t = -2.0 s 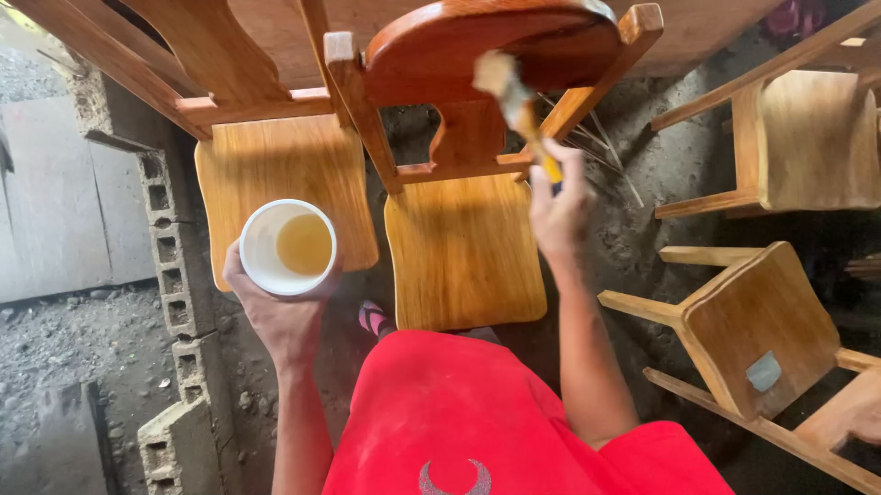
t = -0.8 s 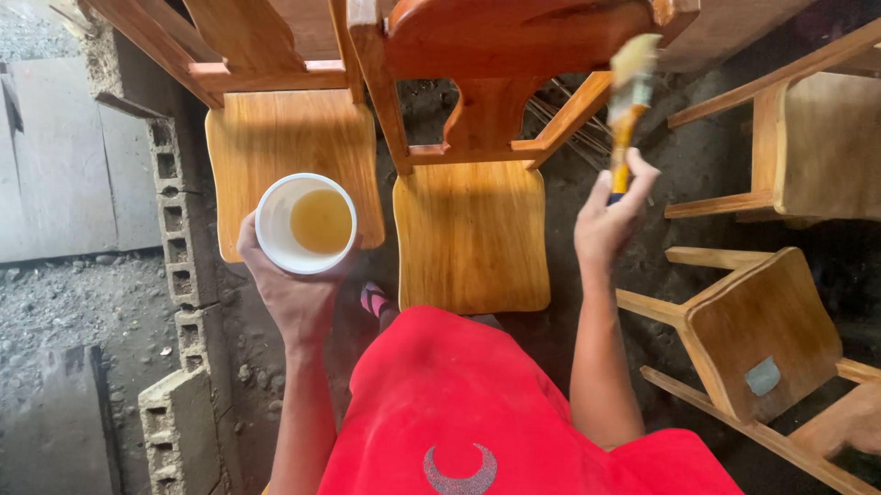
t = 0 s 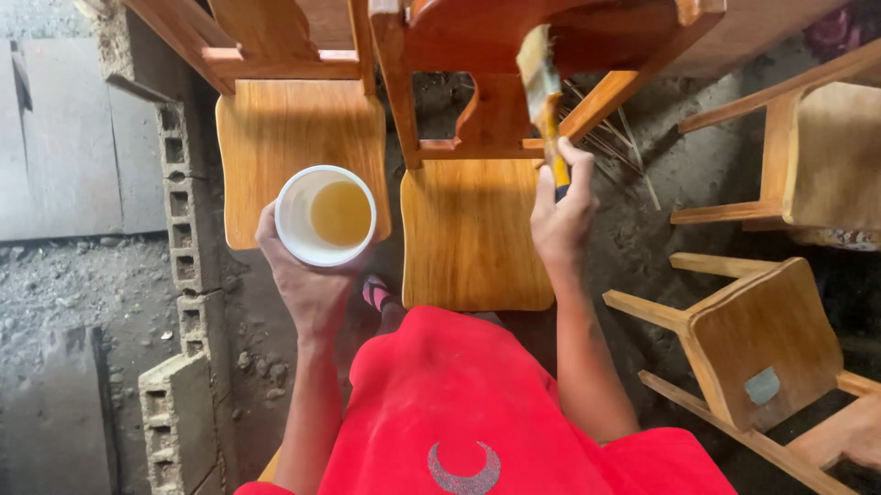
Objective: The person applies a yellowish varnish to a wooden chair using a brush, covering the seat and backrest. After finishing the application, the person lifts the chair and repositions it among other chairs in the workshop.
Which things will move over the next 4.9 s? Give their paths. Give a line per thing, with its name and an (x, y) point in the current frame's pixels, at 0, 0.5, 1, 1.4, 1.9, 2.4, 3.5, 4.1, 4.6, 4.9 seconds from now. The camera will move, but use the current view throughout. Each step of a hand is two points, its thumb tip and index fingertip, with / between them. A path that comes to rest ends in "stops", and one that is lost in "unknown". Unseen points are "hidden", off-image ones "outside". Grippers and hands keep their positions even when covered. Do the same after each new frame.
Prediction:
white plastic cup: (326, 216) (316, 220) (351, 232) (374, 236) (383, 233) (383, 233) (432, 230) (433, 233) (435, 245) (434, 252)
yellow-handled paintbrush: (546, 113) (487, 96) (522, 77) (617, 82) (562, 109) (633, 115) (705, 109) (598, 169) (637, 137) (606, 144)
left hand: (373, 231)/(275, 204) (361, 233)/(265, 208) (383, 269)/(308, 214) (409, 266)/(334, 216) (415, 260)/(340, 213) (414, 259)/(338, 217) (467, 257)/(395, 207) (468, 262)/(395, 214) (475, 272)/(399, 225) (476, 280)/(398, 233)
right hand: (546, 169)/(558, 144) (504, 150)/(507, 126) (535, 126)/(541, 89) (631, 119)/(638, 89) (560, 158)/(565, 138) (640, 157)/(653, 136) (703, 143)/(719, 131) (602, 205)/(605, 189) (629, 167)/(637, 156) (593, 180)/(599, 169)

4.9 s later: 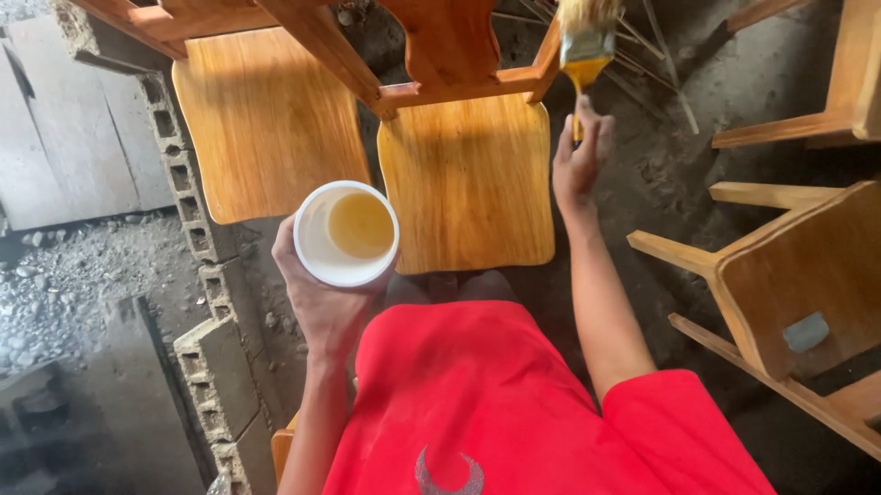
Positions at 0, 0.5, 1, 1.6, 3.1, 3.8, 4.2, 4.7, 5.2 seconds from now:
white plastic cup: (346, 234) (360, 236) (362, 229) (345, 235) (260, 251) (249, 247) (266, 250) (262, 259) (266, 260)
yellow-handled paintbrush: (584, 69) (545, 117) (538, 99) (533, 87) (391, 117) (415, 141) (451, 128) (417, 179) (419, 124)
left hand: (401, 261)/(300, 217) (406, 259)/(313, 218) (408, 253)/(316, 209) (393, 254)/(300, 218) (308, 267)/(214, 237) (300, 262)/(202, 236) (310, 266)/(220, 242) (306, 265)/(218, 249) (310, 272)/(222, 258)
right hand: (571, 117)/(575, 102) (538, 149)/(550, 136) (532, 147)/(545, 118) (537, 110)/(540, 107) (398, 149)/(399, 124) (419, 167)/(422, 149) (468, 152)/(460, 128) (424, 194)/(424, 196) (440, 145)/(422, 126)

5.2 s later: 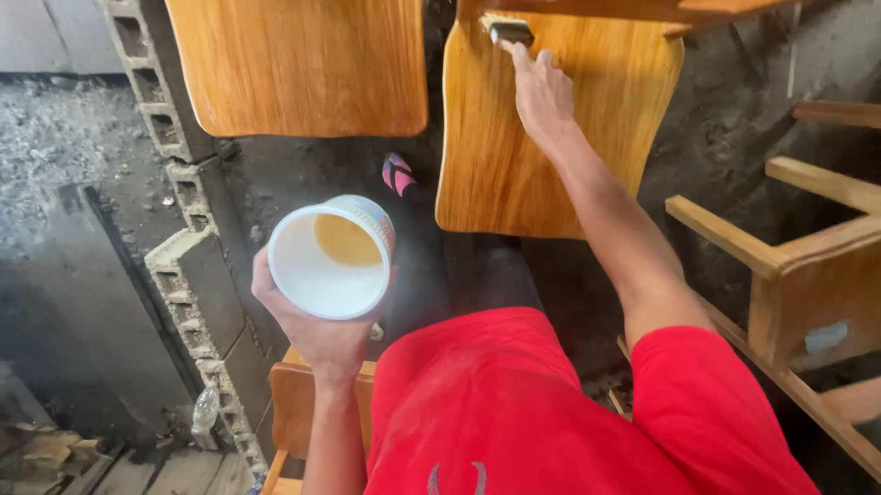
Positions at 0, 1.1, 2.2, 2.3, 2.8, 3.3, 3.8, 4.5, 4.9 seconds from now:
white plastic cup: (332, 257) (342, 262) (349, 260) (356, 258) (424, 231) (449, 235) (424, 233) (378, 214) (340, 218)
yellow-handled paintbrush: (511, 36) (486, 50) (479, 128) (471, 191) (622, 245) (487, 253) (440, 249) (524, 183) (518, 98)
left hand: (392, 277)/(267, 250) (400, 282)/(278, 258) (411, 278)/(282, 257) (414, 276)/(296, 249) (462, 256)/(372, 206) (487, 254)/(415, 207) (456, 249)/(382, 212) (412, 236)/(327, 201) (392, 236)/(285, 205)
right hand: (533, 73)/(514, 40) (513, 97)/(497, 65) (497, 157)/(482, 131) (490, 220)/(480, 199) (697, 285)/(697, 234) (513, 271)/(511, 239) (471, 265)/(465, 232) (571, 196)/(565, 153) (541, 117)/(546, 99)

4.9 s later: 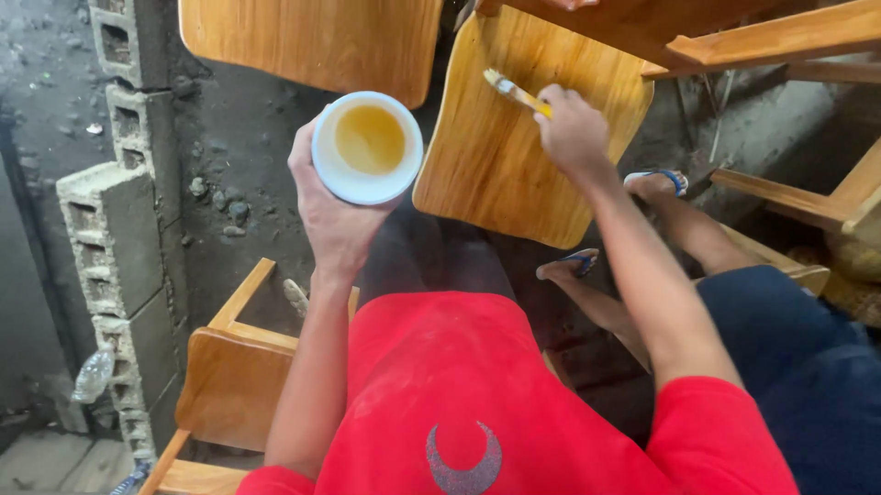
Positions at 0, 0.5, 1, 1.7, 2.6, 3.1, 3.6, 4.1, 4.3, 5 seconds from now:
white plastic cup: (366, 147) (362, 164) (348, 165) (351, 158) (353, 162) (347, 165) (336, 165) (341, 171) (336, 174) (365, 170)
yellow-handled paintbrush: (520, 95) (479, 118) (510, 48) (512, 42) (513, 65) (483, 62) (454, 197) (480, 53) (482, 64) (516, 126)
left hand: (410, 178)/(315, 119) (402, 190)/(313, 137) (390, 193)/(298, 142) (393, 191)/(300, 135) (393, 191)/(304, 136) (390, 195)/(296, 142) (381, 195)/(282, 144) (385, 203)/(288, 152) (380, 205)/(283, 154) (407, 202)/(315, 146)
right hand: (538, 117)/(544, 102) (498, 152)/(491, 126) (534, 82)/(526, 57) (521, 74)/(519, 57) (528, 113)/(523, 80) (506, 99)/(493, 65) (465, 216)/(464, 206) (490, 76)/(487, 52) (499, 94)/(491, 65) (535, 144)/(533, 138)

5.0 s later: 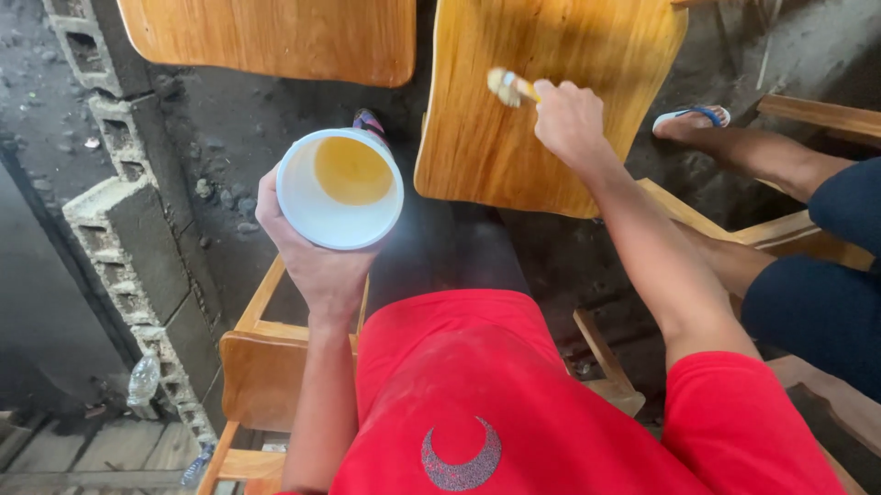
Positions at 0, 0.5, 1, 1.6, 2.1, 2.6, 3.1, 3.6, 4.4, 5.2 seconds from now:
white plastic cup: (340, 188) (371, 181) (412, 182) (452, 191) (467, 203) (475, 204) (494, 201) (506, 199) (516, 201) (492, 196)
yellow-handled paintbrush: (522, 88) (518, 109) (552, 93) (534, 87) (529, 129) (641, 13) (644, 29) (659, 10) (634, 4) (554, 100)
left hand: (394, 216)/(275, 173) (422, 207)/(314, 159) (458, 213)/(355, 160) (492, 221)/(398, 166) (509, 231)/(424, 174) (518, 232)/(423, 185) (533, 229)/(447, 178) (543, 226)/(461, 174) (553, 228)/(483, 177) (534, 223)/(442, 178)
right hand: (546, 107)/(543, 99) (541, 162)/(530, 125) (583, 115)/(571, 107) (564, 114)/(537, 94) (545, 157)/(539, 143) (656, 60)/(652, 21) (653, 92)/(652, 43) (657, 59)/(669, 7) (633, 33)/outside (583, 116)/(571, 117)

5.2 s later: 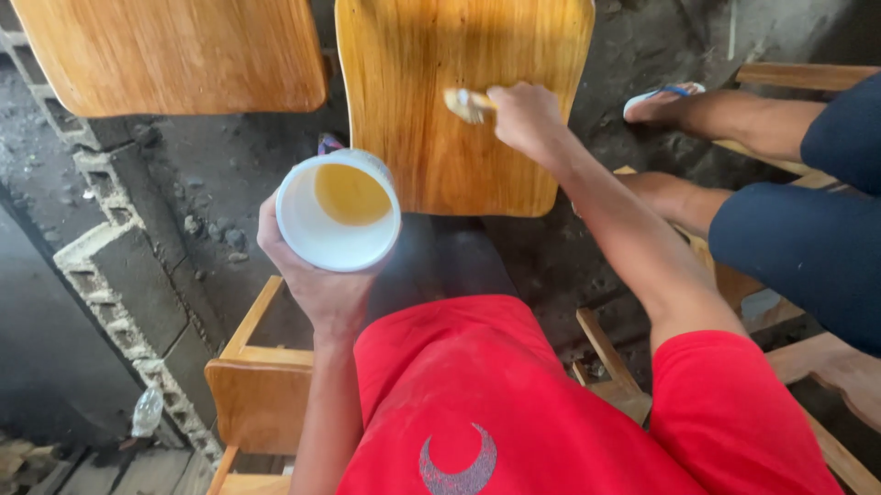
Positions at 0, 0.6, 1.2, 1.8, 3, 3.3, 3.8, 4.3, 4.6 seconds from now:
white plastic cup: (339, 209) (336, 206) (337, 222) (258, 225) (33, 300) (43, 294) (68, 266) (65, 249) (47, 260)
yellow-handled paintbrush: (476, 102) (447, 215) (585, 33) (602, 43) (562, 83) (544, 213) (580, 44) (606, 14) (598, 14)
left hand: (396, 231)/(276, 198) (395, 230)/(270, 192) (393, 245)/(271, 207) (328, 227)/(190, 232) (136, 254)/outside (144, 258)/outside (165, 242)/outside (166, 223)/outside (149, 231)/outside
right hand: (508, 114)/(497, 117) (471, 238)/(460, 220) (609, 85)/(599, 46) (620, 86)/(610, 49) (571, 120)/(560, 92) (559, 216)/(558, 215) (599, 82)/(595, 55) (592, 80)/(616, 31) (602, 64)/(614, 28)

